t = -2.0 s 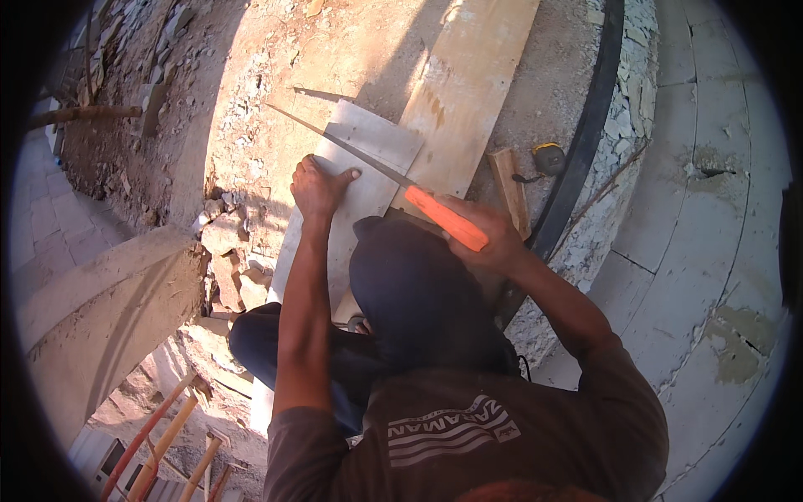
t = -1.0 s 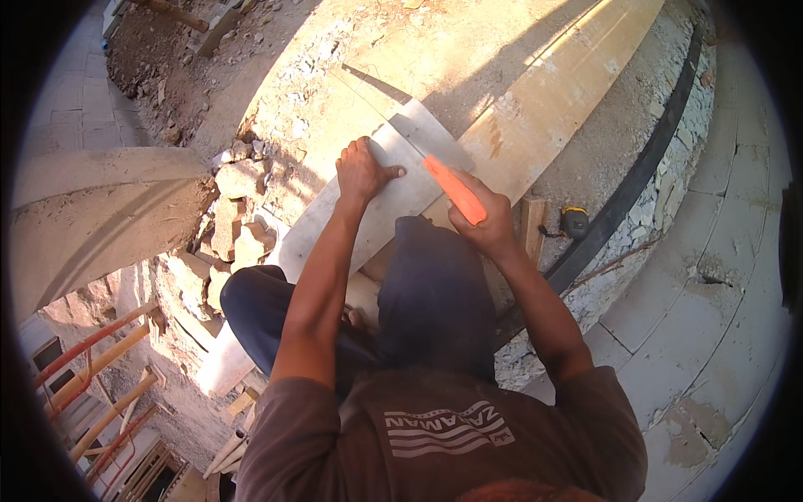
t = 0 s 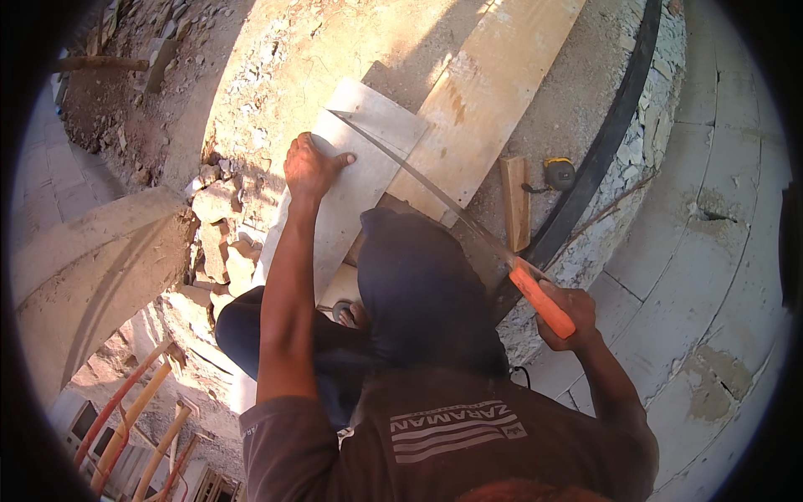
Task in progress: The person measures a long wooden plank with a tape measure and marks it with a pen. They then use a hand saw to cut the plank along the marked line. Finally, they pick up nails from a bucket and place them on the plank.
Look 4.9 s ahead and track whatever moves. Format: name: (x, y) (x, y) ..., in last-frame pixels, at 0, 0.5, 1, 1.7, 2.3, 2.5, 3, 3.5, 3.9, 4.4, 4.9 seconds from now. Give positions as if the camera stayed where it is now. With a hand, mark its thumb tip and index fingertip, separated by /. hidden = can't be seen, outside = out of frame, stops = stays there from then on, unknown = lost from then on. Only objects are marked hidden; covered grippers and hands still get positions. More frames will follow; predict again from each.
hand saw with orange handle: (462, 215) (461, 209) (454, 201) (448, 196) (430, 165) (410, 156) (426, 170) (424, 156) (423, 156) (426, 175) (403, 163)
left hand: (349, 159)/(309, 141) (348, 159)/(308, 143) (344, 160)/(302, 140) (345, 162)/(304, 143) (339, 159)/(294, 139) (330, 152)/(295, 137) (347, 158)/(309, 138) (378, 152)/(339, 132) (365, 154)/(342, 128) (365, 158)/(331, 143) (356, 159)/(322, 144)
right hand: (536, 306)/(536, 271) (529, 295)/(527, 257) (515, 280)/(510, 237) (513, 287)/(505, 242) (498, 248)/(484, 201) (466, 225)/(451, 175) (502, 253)/(494, 206) (502, 231)/(498, 190) (501, 236)/(499, 198) (504, 269)/(500, 228) (475, 249)/(465, 207)

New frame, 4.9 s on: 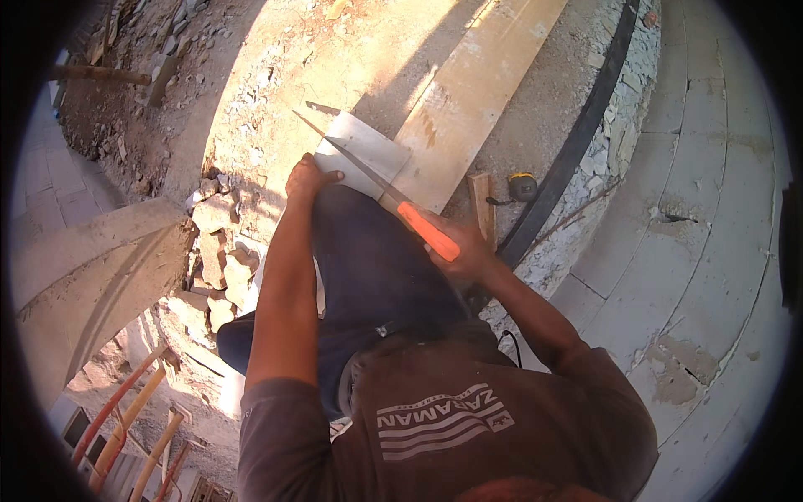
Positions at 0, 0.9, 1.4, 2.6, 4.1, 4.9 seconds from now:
hand saw with orange handle: (381, 183) (395, 185) (391, 183) (365, 168) (367, 167) (442, 223)
right hand: (442, 254)/(434, 219) (455, 262)/(449, 225) (449, 254)/(438, 212) (419, 229)/(407, 190) (422, 229)/(412, 189) (511, 297)/(502, 264)

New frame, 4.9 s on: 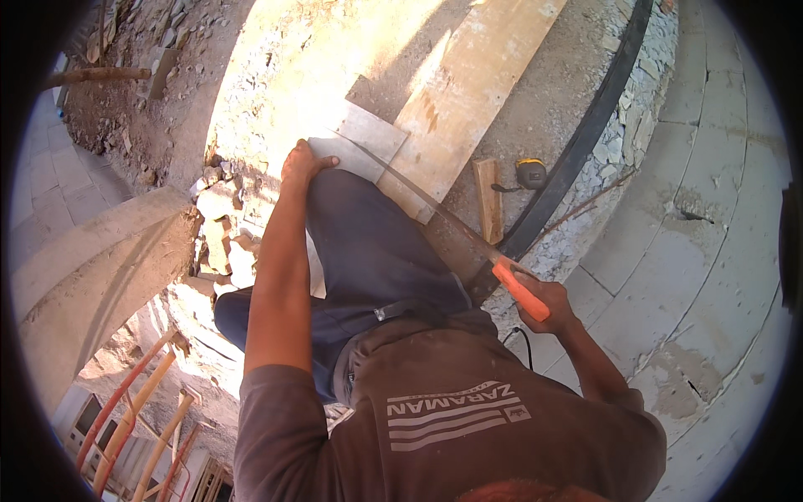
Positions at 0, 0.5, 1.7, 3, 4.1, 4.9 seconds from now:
hand saw with orange handle: (442, 211) (439, 205) (399, 178) (427, 194) (422, 189) (488, 118)
left hand: (337, 162)/(304, 149) (338, 162)/(306, 150) (336, 168)/(304, 156) (330, 161)/(299, 147) (329, 162)/(298, 148) (303, 143)/(272, 125)
right hand: (512, 291)/(504, 257) (508, 290)/(496, 254) (460, 249)/(450, 211) (485, 259)/(475, 226) (486, 257)/(478, 224) (482, 207)/(490, 183)

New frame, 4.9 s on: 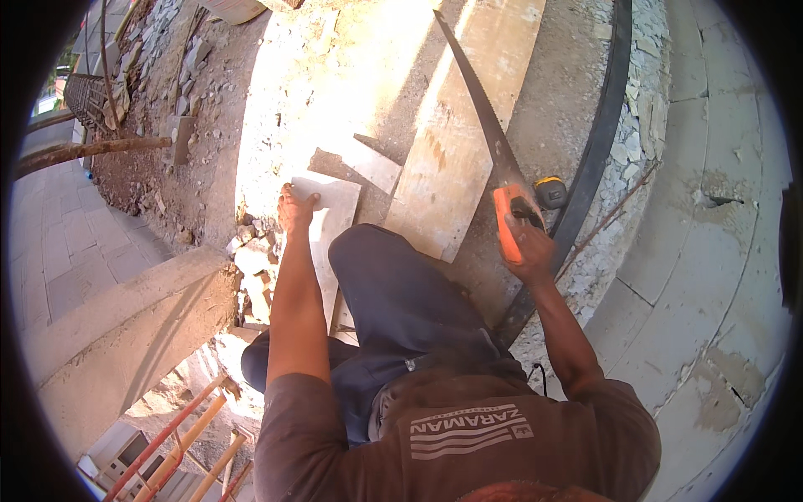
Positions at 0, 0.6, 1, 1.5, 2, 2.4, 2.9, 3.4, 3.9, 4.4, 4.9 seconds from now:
hand saw with orange handle: (497, 144) (468, 131) (461, 125) (461, 125) (461, 125) (461, 125) (461, 125) (497, 109) (618, 318) (696, 207) hidden
small white wooden plank piece: (364, 161) (355, 145) (427, 200) (454, 227) (296, 154) (288, 160) (255, 143) (153, 349) (134, 373) hidden hidden
left hand: (325, 196)/(293, 182) (390, 167)/(371, 135) (394, 202)/(379, 156) (399, 205)/(394, 146) (320, 94)/(334, 89) (348, 105)/(347, 101) (363, 116)/(358, 108) (221, 292)/(228, 281) (198, 369)/(203, 355) (172, 236)/(179, 226) outside
right hand: (504, 238)/(505, 214) (445, 210)/(453, 181) (388, 183)/(401, 189) (397, 189)/(405, 185) (494, 217)/(499, 214) (498, 212)/(499, 212) (479, 215)/(480, 207) (493, 226)/(501, 191) outside/(564, 462) (679, 411)/(695, 351) unknown

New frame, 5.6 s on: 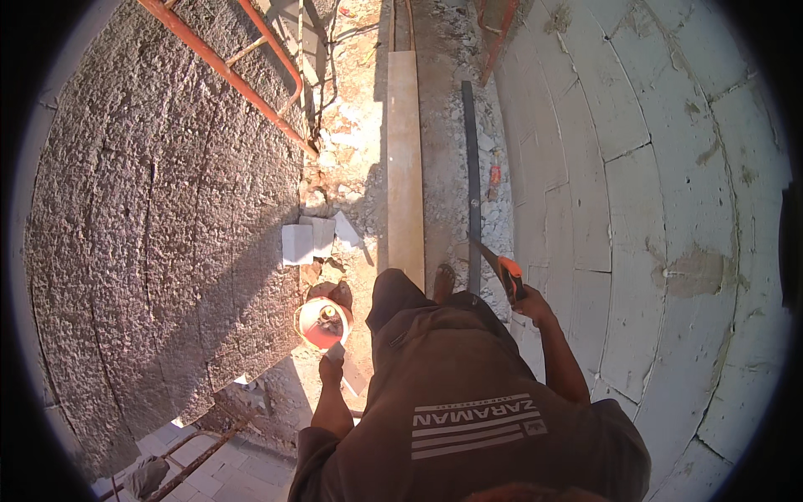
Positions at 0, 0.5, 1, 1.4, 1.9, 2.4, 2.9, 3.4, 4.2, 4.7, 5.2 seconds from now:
hand saw with orange handle: (497, 265) (511, 182) (488, 111) (463, 69) (446, 48) (437, 46) stops
small white wooden plank piece: (335, 353) (369, 275) (339, 160) (391, 236) (369, 102) (410, 152) (455, 243) (505, 225) (429, 311) (432, 295) (443, 292)
left hand: (342, 356)/(335, 349) (364, 265)/(358, 265) (348, 164)/(344, 171) (379, 227)/(376, 240) (376, 98)/(370, 107) (404, 149)/(399, 159) (448, 248)/(446, 254) (501, 234)/(501, 239) (428, 307)/(428, 317) (434, 291)/(434, 297) (445, 292)/(449, 295)
right hand: (513, 308)/(511, 296) (518, 205)/(519, 199) (495, 105)/(495, 105) (461, 44)/(461, 48) (444, 40)/(443, 34) (424, 70)/(423, 70) (413, 104)/(406, 103) (354, 154)/(352, 157) (314, 276)/(313, 275) (342, 311)/(344, 312) (341, 316)/(342, 313)

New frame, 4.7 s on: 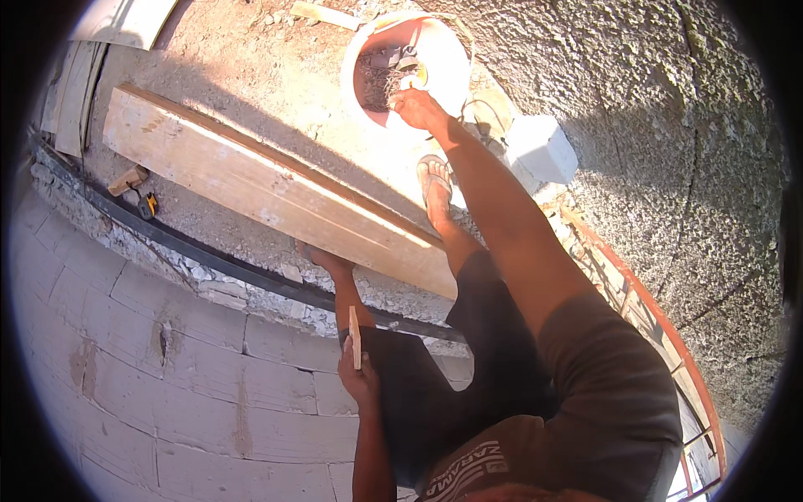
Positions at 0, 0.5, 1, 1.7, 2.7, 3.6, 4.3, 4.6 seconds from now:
small white wooden plank piece: (355, 338) (347, 342) (350, 337) (353, 334) (357, 327) (342, 331) outside outside
handful of nails: hidden hidden (391, 89) (382, 100) (401, 97) (482, 287) outside (501, 483)
left hand: (363, 353)/(350, 338) (353, 361)/(340, 349) (357, 354)/(345, 342) (358, 351)/(346, 339) (363, 345)/(351, 330) (312, 345)/(318, 327) outside/(448, 486) (503, 485)/(502, 474)
right hand: (395, 107)/(389, 100) (383, 83)/(385, 85) (387, 101)/(387, 104) (388, 111)/(387, 112) (402, 91)/(394, 91) (492, 278)/(475, 269) outside/(468, 494) (503, 495)/(524, 461)

